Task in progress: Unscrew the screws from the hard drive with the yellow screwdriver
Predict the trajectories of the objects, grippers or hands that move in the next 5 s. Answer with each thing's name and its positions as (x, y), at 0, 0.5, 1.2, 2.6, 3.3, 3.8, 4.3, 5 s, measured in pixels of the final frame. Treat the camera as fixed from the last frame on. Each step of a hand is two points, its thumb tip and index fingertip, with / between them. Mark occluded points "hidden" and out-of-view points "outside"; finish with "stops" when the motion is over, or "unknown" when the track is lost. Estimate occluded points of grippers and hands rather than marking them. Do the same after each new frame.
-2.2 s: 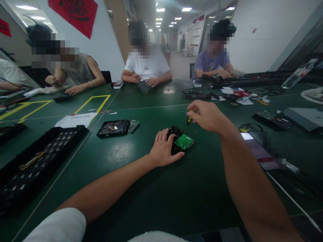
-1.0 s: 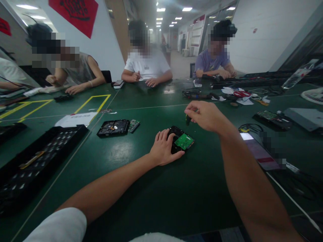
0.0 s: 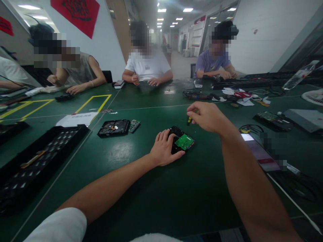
right hand: (188, 113)/(187, 113) (188, 113)/(187, 113) (187, 112)/(186, 114) (188, 113)/(187, 115) (190, 114)/(186, 111) (189, 114)/(187, 111) (189, 114)/(185, 111) (183, 113)/(193, 117)

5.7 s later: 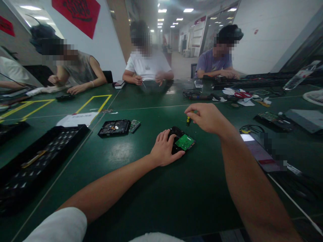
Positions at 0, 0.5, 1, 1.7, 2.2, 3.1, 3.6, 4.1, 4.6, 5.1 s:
right hand: (189, 113)/(185, 115) (191, 115)/(186, 114) (187, 114)/(190, 114) (190, 113)/(187, 112) (188, 114)/(185, 113) (186, 116)/(188, 116) (184, 115)/(194, 118) (187, 114)/(184, 117) (189, 114)/(189, 114) (187, 115)/(184, 116)

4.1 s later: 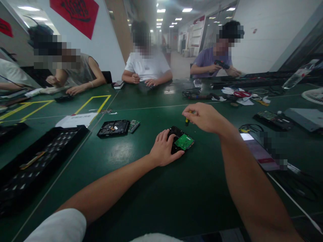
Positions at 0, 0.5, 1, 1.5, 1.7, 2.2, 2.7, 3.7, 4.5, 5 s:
right hand: (186, 114)/(183, 116) (188, 114)/(188, 114) (186, 115)/(183, 115) (190, 113)/(187, 113) (186, 114)/(191, 115) (189, 114)/(184, 114) (187, 114)/(187, 113) (186, 115)/(184, 114) (186, 115)/(188, 114) (187, 113)/(185, 115)

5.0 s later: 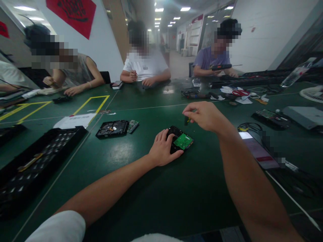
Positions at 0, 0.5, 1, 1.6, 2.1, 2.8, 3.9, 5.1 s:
right hand: (185, 112)/(183, 115) (185, 112)/(190, 113) (190, 113)/(183, 114) (187, 112)/(184, 112) (189, 113)/(182, 113) (184, 114)/(183, 116) (188, 114)/(182, 112) (187, 115)/(184, 116)

